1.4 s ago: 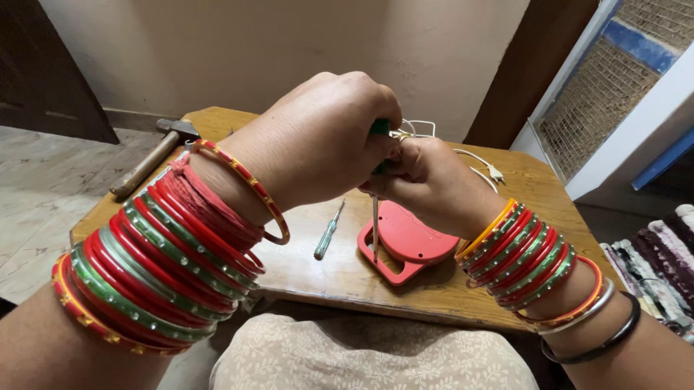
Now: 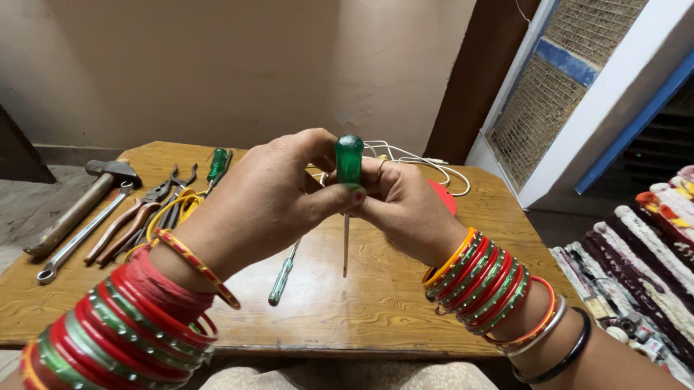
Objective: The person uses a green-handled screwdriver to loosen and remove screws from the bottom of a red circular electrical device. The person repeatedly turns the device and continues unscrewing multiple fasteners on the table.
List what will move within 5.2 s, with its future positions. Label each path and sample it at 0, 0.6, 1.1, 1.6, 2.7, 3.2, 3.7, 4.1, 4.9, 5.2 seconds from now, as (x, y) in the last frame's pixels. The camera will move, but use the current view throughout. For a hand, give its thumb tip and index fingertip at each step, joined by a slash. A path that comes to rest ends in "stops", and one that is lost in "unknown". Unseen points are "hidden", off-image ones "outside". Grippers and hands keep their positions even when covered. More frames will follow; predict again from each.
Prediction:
large green-handled screwdriver: (348, 195) (316, 179) (314, 167) (287, 162) (293, 166) (301, 152) (317, 159) (325, 159) (334, 198) (333, 164)
red round extension cord reel: (442, 199) (416, 214) (418, 216) (382, 247) (374, 259) stops
left hand: (363, 193)/(352, 163) (335, 144)/(324, 141) (323, 127)/(315, 122) (294, 114)/(277, 107) (298, 124)/(285, 116) (303, 104)/(280, 100) (330, 114)/(306, 111) (337, 117)/(313, 110) (361, 89)/(341, 107) (358, 87)/(372, 91)
right hand: (340, 196)/(324, 184) (407, 193)/(417, 178) (411, 220)/(423, 200) (375, 257)/(397, 246) (349, 246)/(373, 218) (349, 248)/(365, 216) stops

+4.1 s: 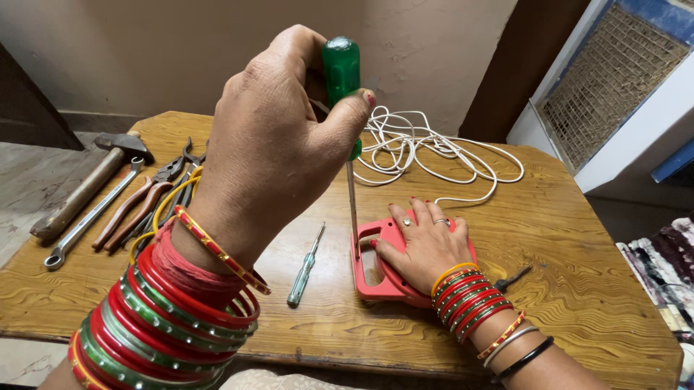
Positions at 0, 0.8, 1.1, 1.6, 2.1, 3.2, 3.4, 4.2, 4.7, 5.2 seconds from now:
large green-handled screwdriver: (350, 153) (361, 203) (361, 154) (372, 164) (382, 169) (368, 202) (366, 208) (364, 194) (362, 176) (370, 147)
left hand: (370, 90)/(333, 79) (407, 44)/(375, 73) (402, 41)/(422, 48) (408, 58)/(429, 79) (440, 80)/(436, 111) (401, 52)/(415, 59) (424, 65)/(443, 80) (418, 32)/(404, 61) (403, 23)/(425, 68) (410, 45)/(408, 70)

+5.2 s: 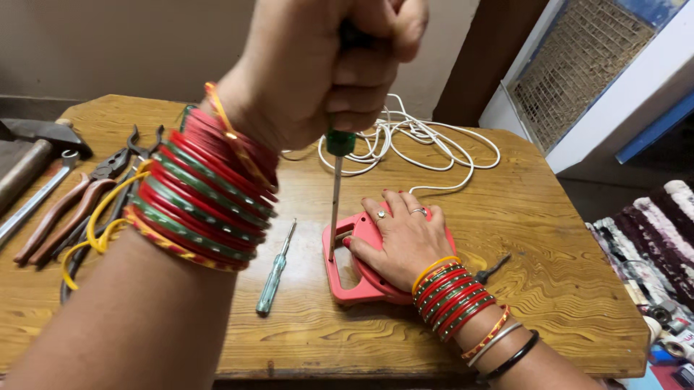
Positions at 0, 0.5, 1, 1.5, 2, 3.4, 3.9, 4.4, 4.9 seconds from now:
large green-handled screwdriver: (340, 146) (330, 211) (337, 188) (344, 164) hidden (341, 220) (375, 188) (336, 247) (377, 168)
left hand: (385, 18)/(384, 50) (356, 3)/(389, 42) outside (409, 79)/(382, 72) (377, 36)/(361, 36) (428, 18)/(372, 68) (474, 98)/(448, 53) (382, 63)/(334, 61) (466, 88)/(455, 90)
right hand: (354, 247)/(370, 204) (351, 246)/(370, 206) (351, 244)/(373, 209) (351, 246)/(375, 207) (352, 247)/(376, 221) (355, 244)/(378, 208) stops

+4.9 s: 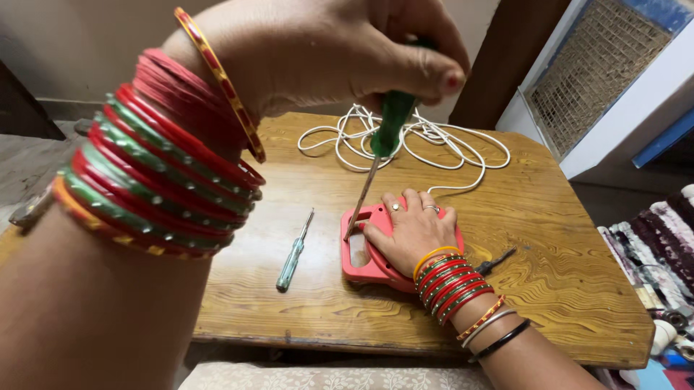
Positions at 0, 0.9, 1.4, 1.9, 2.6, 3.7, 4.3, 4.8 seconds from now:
large green-handled screwdriver: (383, 146) (374, 177) (378, 165) (374, 165) (369, 165) (373, 129) (374, 159) (375, 183)
left hand: (451, 81)/(447, 85) (445, 89)/(422, 86) (453, 44)/(415, 24) (410, 32)/outside (431, 38)/(397, 13) (424, 41)/(396, 26) (461, 55)/(430, 75) (453, 77)/(417, 48)

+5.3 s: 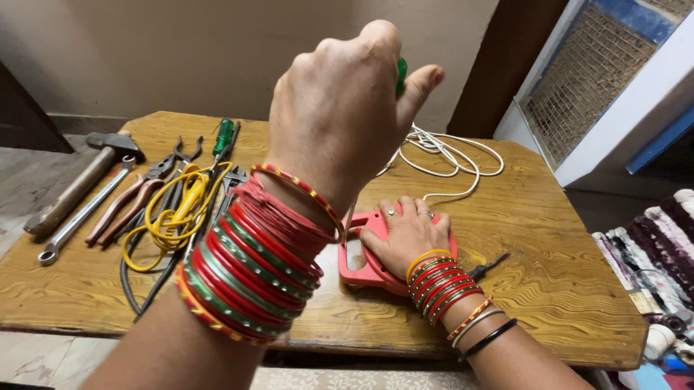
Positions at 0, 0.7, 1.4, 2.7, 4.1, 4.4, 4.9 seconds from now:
large green-handled screwdriver: (351, 212) (334, 184) (312, 147) (320, 186) (343, 133) (343, 134) (334, 132)
left hand: (428, 75)/(377, 78) (400, 93)/(375, 56) (329, 50)/(299, 15) (352, 83)/(317, 41) (374, 66)/(341, 49) (371, 47)/(361, 23) (376, 49)/(346, 29)

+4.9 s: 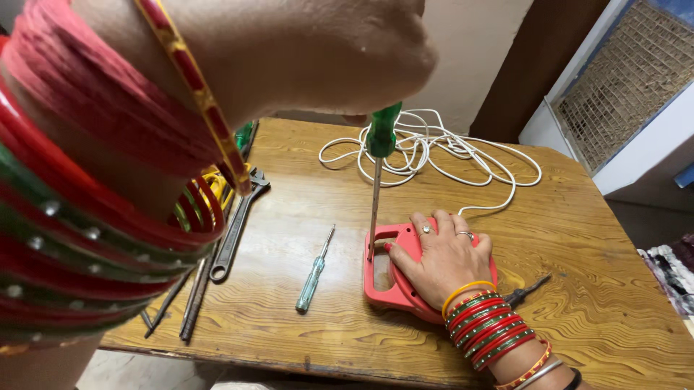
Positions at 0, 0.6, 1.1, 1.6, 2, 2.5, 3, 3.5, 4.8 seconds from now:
large green-handled screwdriver: (381, 146) (386, 147) (389, 145) (375, 142) (394, 150) (388, 141) (394, 149) (394, 151) (401, 147)
left hand: (438, 54)/(404, 30) (428, 77)/(403, 57) (441, 76)/(381, 54) (431, 82)/(384, 64) (476, 61)/(422, 15) (390, 65)/(381, 65) (464, 76)/(408, 56) (461, 82)/(406, 59) (446, 52)/(404, 72)

